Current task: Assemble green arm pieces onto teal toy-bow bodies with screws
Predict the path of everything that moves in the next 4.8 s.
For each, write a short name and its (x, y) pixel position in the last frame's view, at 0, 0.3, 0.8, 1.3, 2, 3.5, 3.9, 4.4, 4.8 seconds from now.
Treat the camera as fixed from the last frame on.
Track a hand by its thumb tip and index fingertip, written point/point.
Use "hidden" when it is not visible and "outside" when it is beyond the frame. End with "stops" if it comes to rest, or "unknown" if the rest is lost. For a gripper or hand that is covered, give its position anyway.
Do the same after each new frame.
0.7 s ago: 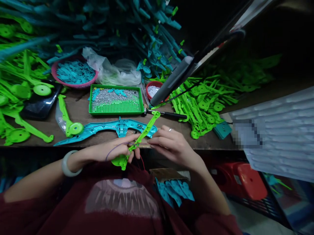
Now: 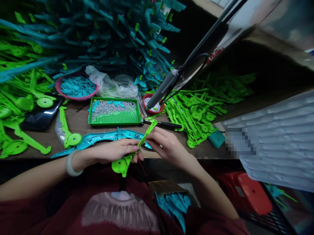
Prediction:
green bow arm piece with wires: (137, 146) (136, 144) (136, 143) (137, 143) (138, 144) (150, 142) (230, 128) (162, 138) (156, 141)
left hand: (143, 148)/(144, 158) (145, 143)/(148, 142) (142, 142)/(140, 151) (138, 147)/(138, 151) (136, 149)/(138, 150) (149, 146)/(147, 152) (176, 139)/(174, 130) (146, 145)/(144, 148) (146, 156)/(148, 149)
right hand: (148, 141)/(146, 142) (149, 137)/(146, 140) (146, 137)/(143, 140) (144, 143)/(143, 142) (144, 143)/(141, 142) (159, 142)/(154, 137) (244, 130)/(240, 124) (170, 129)/(168, 132) (164, 130)/(162, 134)

